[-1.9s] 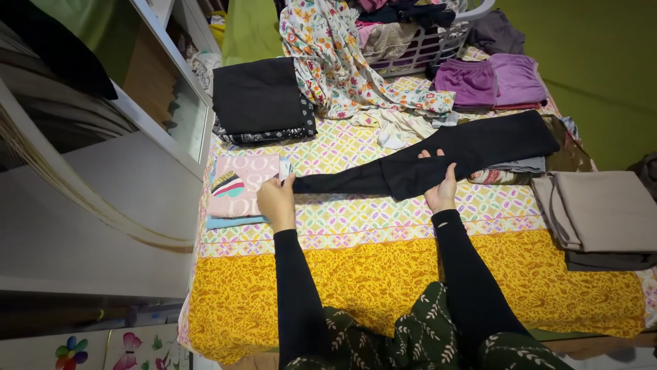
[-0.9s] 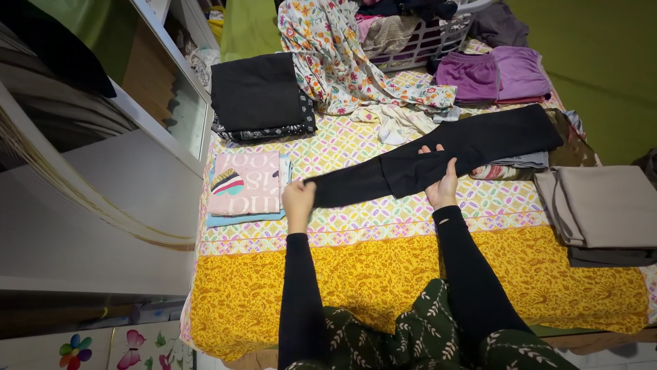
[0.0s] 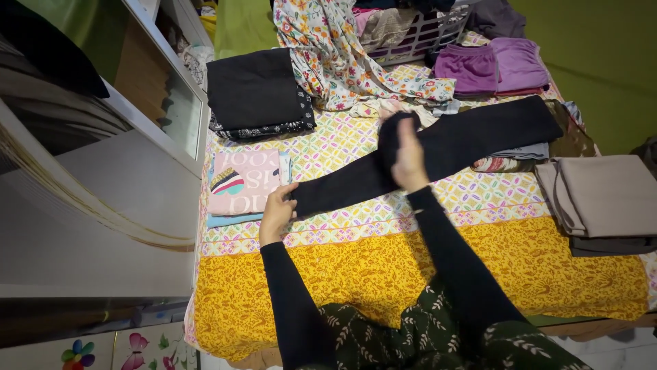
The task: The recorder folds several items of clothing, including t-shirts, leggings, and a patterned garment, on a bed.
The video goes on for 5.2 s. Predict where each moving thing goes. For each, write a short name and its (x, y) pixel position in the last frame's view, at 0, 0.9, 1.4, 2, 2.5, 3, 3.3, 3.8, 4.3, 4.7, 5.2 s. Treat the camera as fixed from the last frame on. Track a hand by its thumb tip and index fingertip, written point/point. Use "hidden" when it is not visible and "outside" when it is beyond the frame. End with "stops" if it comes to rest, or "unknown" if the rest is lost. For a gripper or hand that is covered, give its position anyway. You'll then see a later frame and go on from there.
black leggings: (431, 151) (431, 151) (413, 146) (386, 165) (401, 164) (406, 164) (404, 162) (361, 170) (375, 165) (385, 166) (383, 169)
left hand: (294, 201)/(298, 184) (304, 197)/(298, 179) (258, 176)/(268, 171) (298, 159)/(302, 150) (352, 174)/(328, 158) (364, 186)/(363, 169) (362, 190)/(350, 161) (314, 187)/(301, 156) (353, 161)/(342, 144) (379, 188)/(368, 163) (383, 191)/(365, 162)
right hand: (409, 121)/(394, 115) (307, 231)/(304, 182) (302, 154)/(295, 152) (384, 135)/(368, 131) (452, 136)/(458, 124) (398, 164)/(397, 144) (418, 153)/(425, 130) (354, 180)/(354, 157) (408, 139)/(388, 143) (418, 160)/(424, 137) (389, 168)/(400, 144)

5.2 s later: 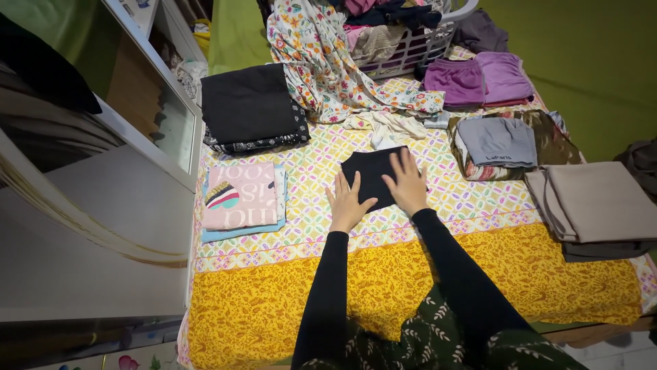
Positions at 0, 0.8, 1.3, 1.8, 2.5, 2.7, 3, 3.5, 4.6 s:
black leggings: (377, 177) (373, 172) (331, 119) (247, 88) (250, 96) stops
pale yellow patterned underwear: (388, 126) (388, 126) (388, 126) (388, 126) (388, 126) (388, 126) (382, 121) (368, 162) (365, 153)
left hand: (377, 199)/(359, 170) (357, 187)/(353, 160) (253, 181)/(235, 170) (251, 178)/(229, 169) (254, 178)/(232, 168) (251, 179)/(229, 169) (250, 181)/(229, 171) (318, 171)/(310, 165) (355, 154)/(350, 129)
right hand: (383, 176)/(393, 153) (396, 166)/(389, 166) (332, 115)/(327, 109) (255, 95)/(256, 86) (239, 117)/(238, 92) (258, 107)/(255, 89) (360, 137)/(374, 109) (385, 189)/(376, 170) (393, 164)/(389, 157)

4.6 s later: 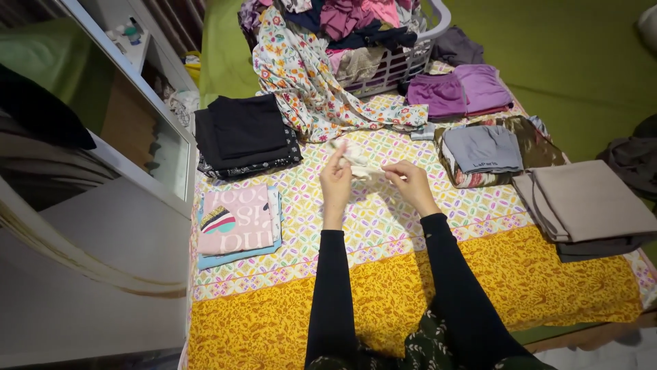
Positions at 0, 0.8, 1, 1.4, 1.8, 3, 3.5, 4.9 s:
pale yellow patterned underwear: (359, 163) (364, 181) (381, 185) (387, 178) (411, 185) (380, 176) (356, 169) (351, 175)
left hand: (349, 165)/(344, 142) (342, 175)/(327, 159) (364, 196)/(345, 179) (356, 165)/(376, 162) (369, 219)/(362, 218) (379, 214)/(366, 217) (318, 194)/(324, 183) (357, 179)/(357, 189)
right hand: (386, 172)/(382, 166) (397, 166)/(392, 172) (414, 152)/(394, 147) (426, 151)/(411, 160) (483, 136)/(457, 145) (425, 155)/(419, 140) (414, 149)/(422, 148) (366, 177)/(366, 188)

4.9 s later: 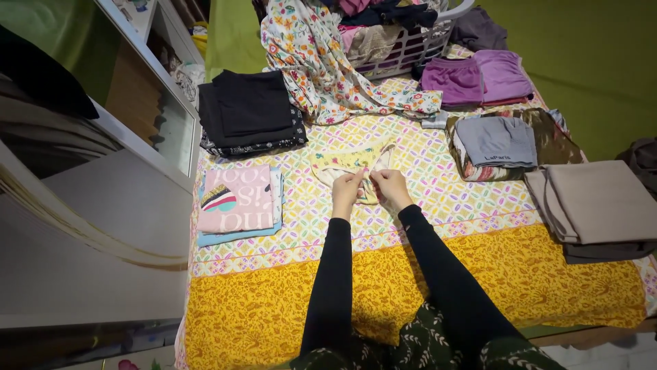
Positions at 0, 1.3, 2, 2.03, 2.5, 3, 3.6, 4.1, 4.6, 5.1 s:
pale yellow patterned underwear: (356, 168) (355, 167) (358, 172) (358, 172) (367, 166) (368, 167) (357, 164) (326, 170) (336, 170) (361, 144)
left hand: (362, 172)/(362, 182) (365, 183)/(355, 165) (358, 208)/(367, 190) (359, 205)/(366, 189) (355, 158)/(343, 161) (356, 166)/(347, 159) (315, 163)/(327, 154) (312, 170)/(305, 163) (324, 165)/(312, 166) (343, 141)/(338, 137)
right hand: (372, 171)/(371, 182) (361, 181)/(363, 166) (392, 187)/(380, 182) (391, 186)/(381, 182) (386, 167)/(396, 171) (385, 160)/(414, 150) (359, 158)/(365, 147) (335, 180)/(329, 163) (349, 168)/(361, 151) (405, 144)/(372, 136)

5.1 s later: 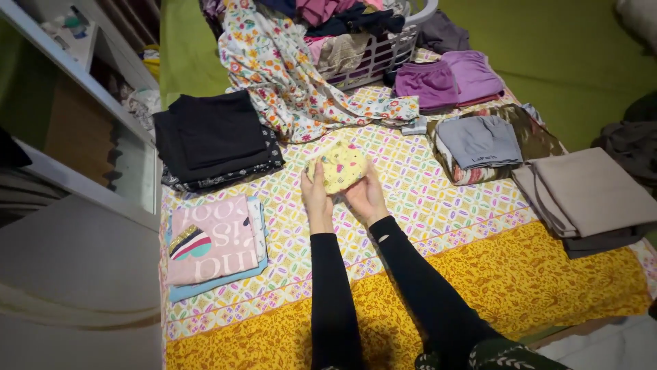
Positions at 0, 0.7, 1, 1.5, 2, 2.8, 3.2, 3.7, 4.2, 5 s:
pale yellow patterned underwear: (338, 168) (425, 69) (421, 70) (424, 71) (430, 83) stops
white floral garment: (279, 82) (279, 82) (279, 82) (279, 82) (279, 68) (327, 138) (338, 159) (365, 148) (346, 202) (331, 145)
left hand: (318, 164)/(312, 159) (284, 174)/(306, 159) (281, 172)/(304, 155) (280, 176)/(303, 156) (278, 181)/(303, 158) (281, 180)/(295, 161) (320, 167)/(312, 153) (414, 207)/(428, 201) (286, 209)/(286, 191) (167, 85)/(160, 71)
right hand: (383, 161)/(348, 155) (446, 77)/(435, 68) (429, 77)/(450, 62) (402, 83)/(402, 64) (312, 93)/(319, 78) (393, 239)/(398, 246) (410, 221)/(403, 221) (406, 138)/(415, 115) (371, 180)/(361, 176) (456, 27)/(427, 27)

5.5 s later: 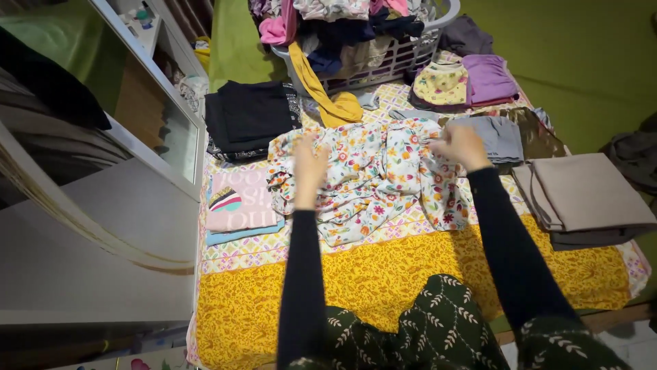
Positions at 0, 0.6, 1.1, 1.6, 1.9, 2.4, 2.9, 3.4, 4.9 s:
white floral garment: (368, 175) (346, 174) (343, 179) (335, 183) (353, 170) (364, 174) (362, 172) (344, 188) (358, 154)
left hand: (327, 148)/(313, 133) (382, 174)/(379, 169) (320, 176)/(314, 169) (310, 193)/(304, 174) (281, 212)/(269, 201) (342, 177)/(337, 167) (291, 157)/(301, 154) (248, 182)/(253, 185) (252, 188)/(253, 190)
right hand: (429, 145)/(443, 140) (384, 156)/(391, 166) (390, 173)/(384, 163) (387, 154)/(387, 147) (455, 98)/(444, 96) (452, 84)/(434, 88) (360, 184)/(355, 162) (405, 190)/(397, 181) (469, 66)/(456, 54)

